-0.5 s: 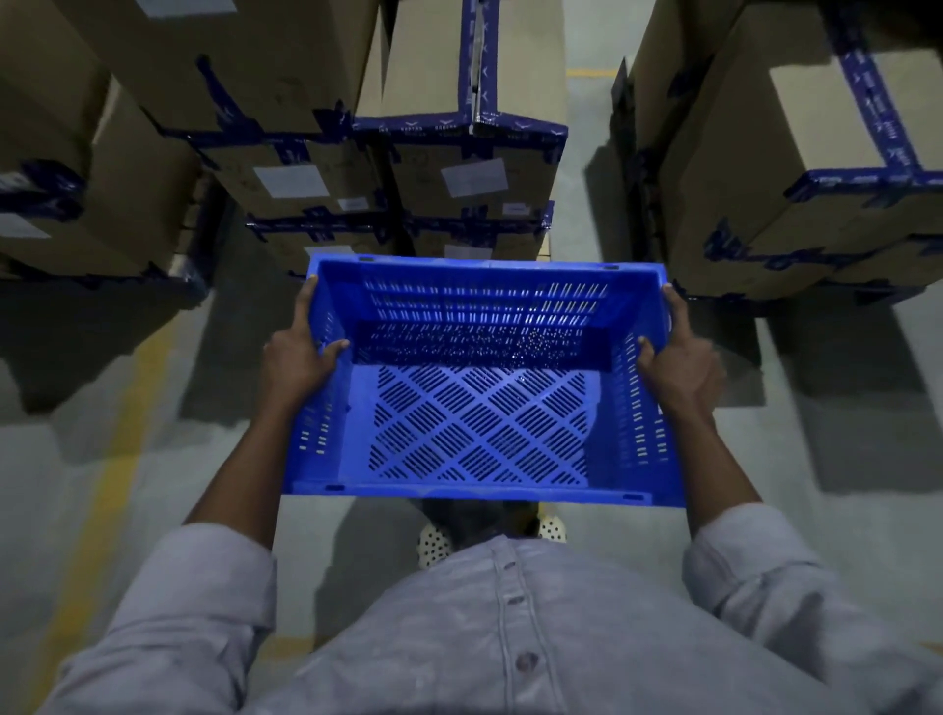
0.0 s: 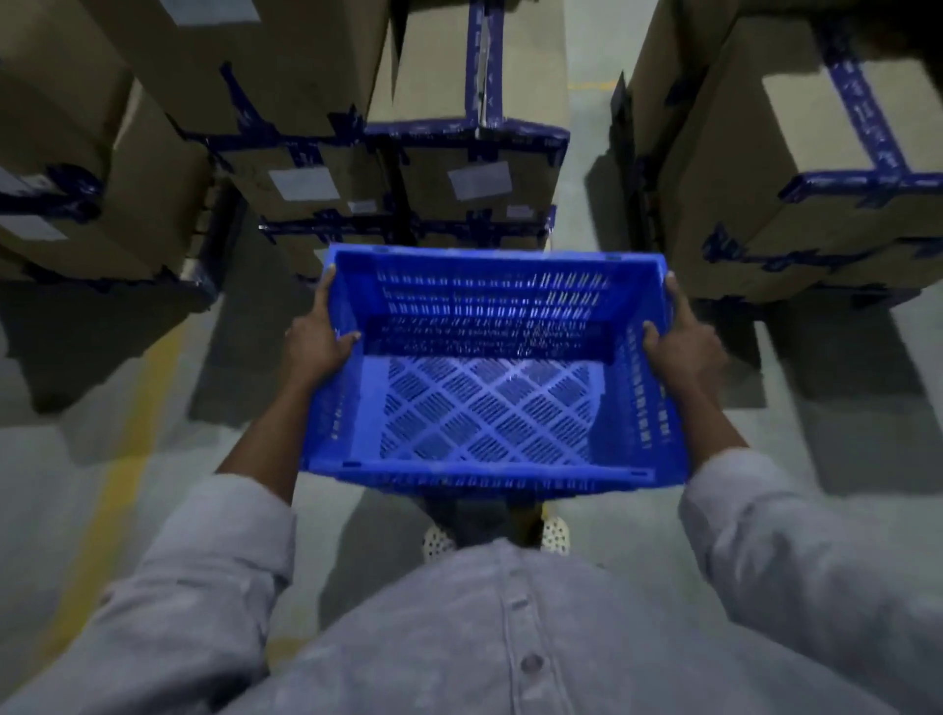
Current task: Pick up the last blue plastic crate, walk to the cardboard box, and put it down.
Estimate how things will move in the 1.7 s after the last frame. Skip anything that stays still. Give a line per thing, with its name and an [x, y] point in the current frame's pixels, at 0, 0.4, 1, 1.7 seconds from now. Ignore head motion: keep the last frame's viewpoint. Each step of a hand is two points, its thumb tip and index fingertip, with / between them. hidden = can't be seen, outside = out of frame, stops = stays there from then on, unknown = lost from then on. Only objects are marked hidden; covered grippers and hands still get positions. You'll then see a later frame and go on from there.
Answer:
left hand: [357, 337]/[325, 269] [362, 336]/[323, 275] [369, 405]/[311, 400] [331, 389]/[302, 397]
right hand: [650, 326]/[681, 280] [651, 329]/[678, 290] [645, 413]/[686, 397] [656, 403]/[696, 389]

